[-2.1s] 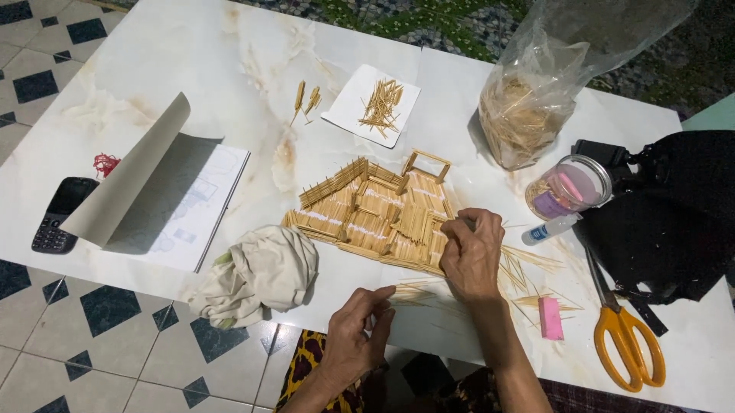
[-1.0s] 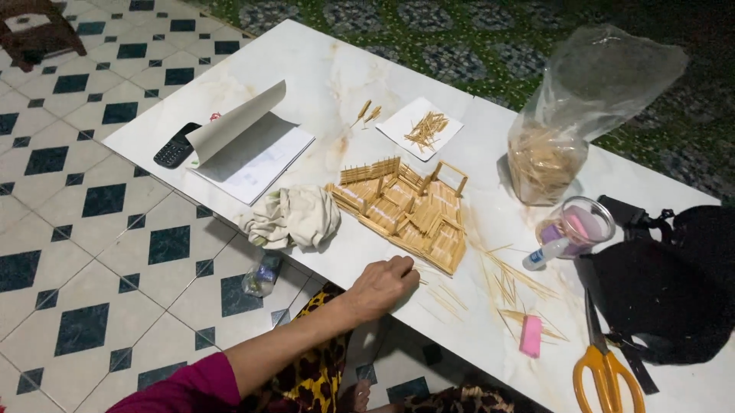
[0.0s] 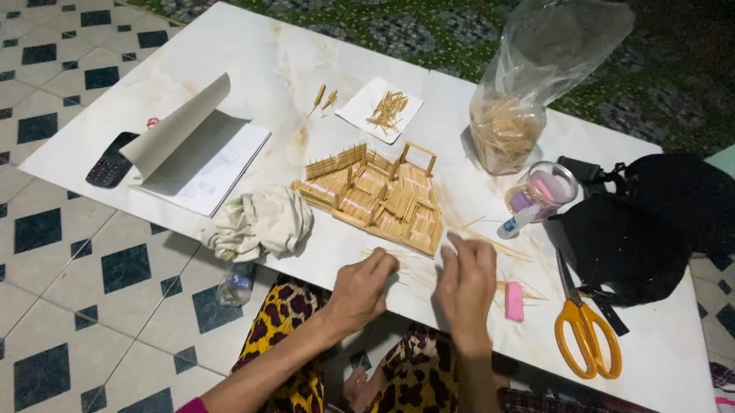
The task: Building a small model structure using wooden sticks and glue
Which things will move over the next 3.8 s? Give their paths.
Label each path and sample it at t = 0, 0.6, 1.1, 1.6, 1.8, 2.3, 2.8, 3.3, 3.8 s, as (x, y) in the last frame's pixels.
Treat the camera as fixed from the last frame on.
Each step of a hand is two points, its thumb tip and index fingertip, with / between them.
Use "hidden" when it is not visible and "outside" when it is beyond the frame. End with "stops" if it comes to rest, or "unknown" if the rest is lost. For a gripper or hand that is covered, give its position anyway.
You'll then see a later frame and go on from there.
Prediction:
thin wooden stick: hidden (391, 273) (391, 268) (403, 257) (408, 252) (419, 240) (393, 264) (393, 263) (432, 226)
left hand: (388, 273)/(391, 271) (378, 275)/(385, 271) (379, 266)/(380, 266) (371, 252)/(381, 244) (370, 252)/(379, 243) (370, 258)/(378, 250) (389, 266)/(391, 259) (392, 262)/(391, 261) (349, 239)/(356, 234)
right hand: (444, 254)/(443, 238) (396, 277)/(396, 275) (401, 277)/(397, 273) (438, 233)/(432, 233) (435, 232)/(432, 234) (423, 242)/(423, 239) (393, 276)/(391, 272) (391, 275)/(389, 277) (441, 233)/(435, 232)

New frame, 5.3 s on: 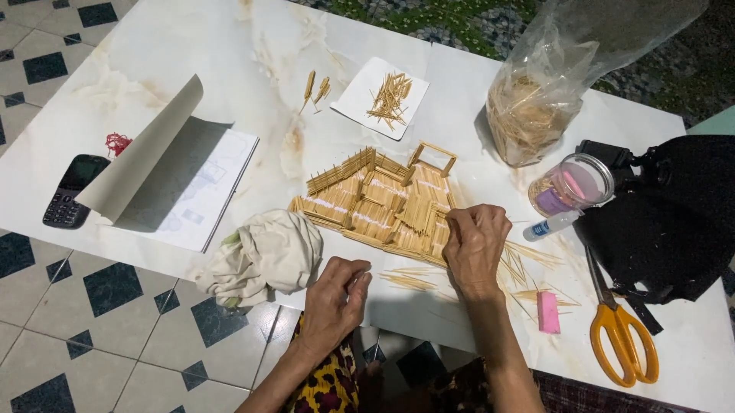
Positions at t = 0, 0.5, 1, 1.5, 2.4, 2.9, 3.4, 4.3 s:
thin wooden stick: hidden hidden hidden hidden hidden hidden (459, 306) (478, 297)
left hand: (365, 278)/(367, 268) (365, 279)/(368, 268) (365, 278)/(368, 268) (365, 279)/(369, 268) (365, 279)/(368, 270) (391, 299)/(400, 280) (402, 291)/(407, 285) (401, 288)/(402, 285)
right hand: (452, 219)/(448, 214) (474, 229)/(471, 218) (470, 249)/(453, 230) (463, 240)/(453, 222) (458, 239)/(446, 225) (487, 312)/(489, 304) (470, 322)/(470, 313) (500, 307)/(497, 288)

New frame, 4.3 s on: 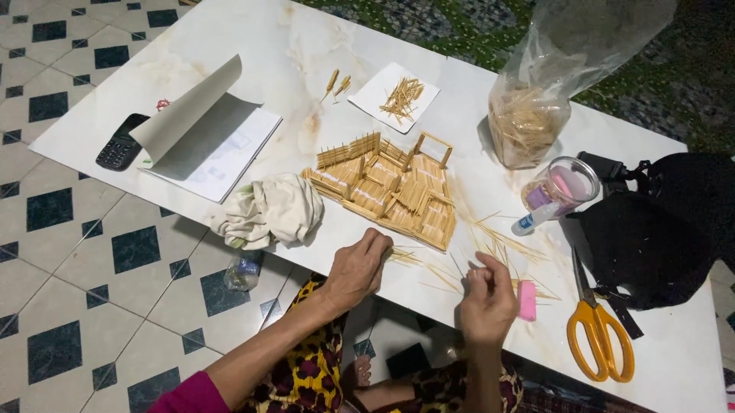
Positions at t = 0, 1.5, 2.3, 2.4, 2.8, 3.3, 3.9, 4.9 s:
thin wooden stick: (456, 265) (437, 199) (396, 249) (398, 251) (441, 239) (458, 209) (452, 207) (449, 204)
right hand: (475, 276)/(474, 259) (446, 206)/(442, 200) (400, 255)/(399, 249) (403, 255)/(402, 255) (449, 240)/(448, 240) (469, 215)/(469, 210) (463, 211)/(462, 208) (457, 210)/(455, 208)

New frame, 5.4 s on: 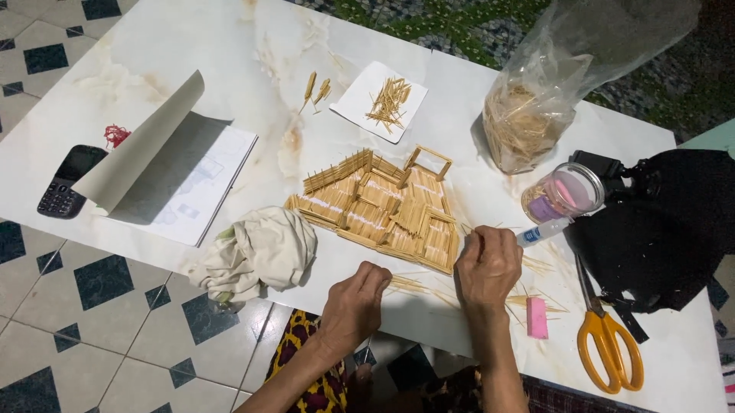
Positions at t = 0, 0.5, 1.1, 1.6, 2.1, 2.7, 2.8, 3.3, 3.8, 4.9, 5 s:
thin wooden stick: (465, 231) (459, 230) (459, 229) (459, 230) (470, 234) (405, 293) (405, 296) (454, 237) (443, 223) (479, 256) (472, 261)
left hand: (382, 283)/(384, 281) (384, 284)/(385, 281) (385, 285)/(387, 280) (384, 283)/(386, 281) (384, 285)/(387, 280) (398, 292)/(408, 293) (401, 296)/(409, 299) (376, 283)/(384, 281) (377, 280)/(384, 277) stops
right hand: (476, 236)/(474, 232) (469, 235)/(469, 231) (466, 234)/(466, 230) (468, 234)/(467, 232) (481, 237)/(479, 230) (411, 310)/(409, 306) (411, 310)/(409, 309) (460, 244)/(458, 237) (449, 229)/(447, 225) (487, 260)/(489, 252) (479, 267)/(480, 258)

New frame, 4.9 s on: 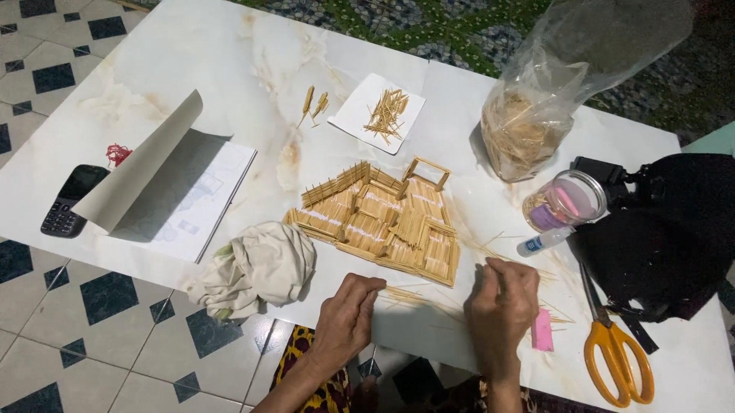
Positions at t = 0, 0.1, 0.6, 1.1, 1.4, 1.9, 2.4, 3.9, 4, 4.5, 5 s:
thin wooden stick: (479, 265) (472, 270) (462, 245) (455, 238) (456, 240) (459, 237) (455, 236) (399, 326) (411, 332) (413, 323) (442, 242)
left hand: (375, 293)/(384, 285) (377, 295)/(384, 284) (375, 298)/(384, 291) (377, 297)/(385, 290) (377, 297)/(384, 291) (377, 298)/(385, 290) (376, 299)/(385, 289) (398, 330)/(400, 315) (402, 337)/(405, 330) (386, 331)/(401, 327) (366, 301)/(367, 301)
right hand: (487, 268)/(489, 261) (479, 275)/(479, 267) (474, 264)/(462, 246) (472, 264)/(458, 240) (472, 261)/(461, 243) (472, 265)/(463, 238) (470, 265)/(458, 238) (405, 335)/(400, 329) (417, 338)/(412, 336) (431, 338)/(421, 332) (450, 251)/(447, 246)

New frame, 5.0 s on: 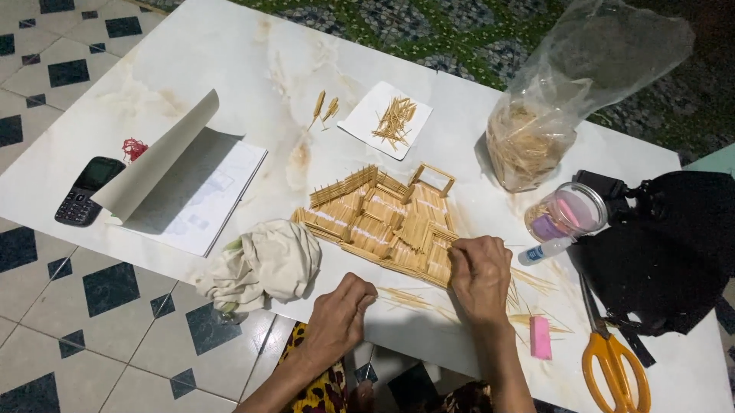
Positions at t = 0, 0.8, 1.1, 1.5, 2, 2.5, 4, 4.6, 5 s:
right hand: (454, 253)/(451, 248) (450, 244)/(448, 238) (450, 245)/(450, 237) (487, 274)/(477, 259) (454, 260)/(446, 247) (453, 263)/(446, 244) (458, 258)/(445, 244) (476, 269)/(462, 245) (495, 263)/(496, 246)

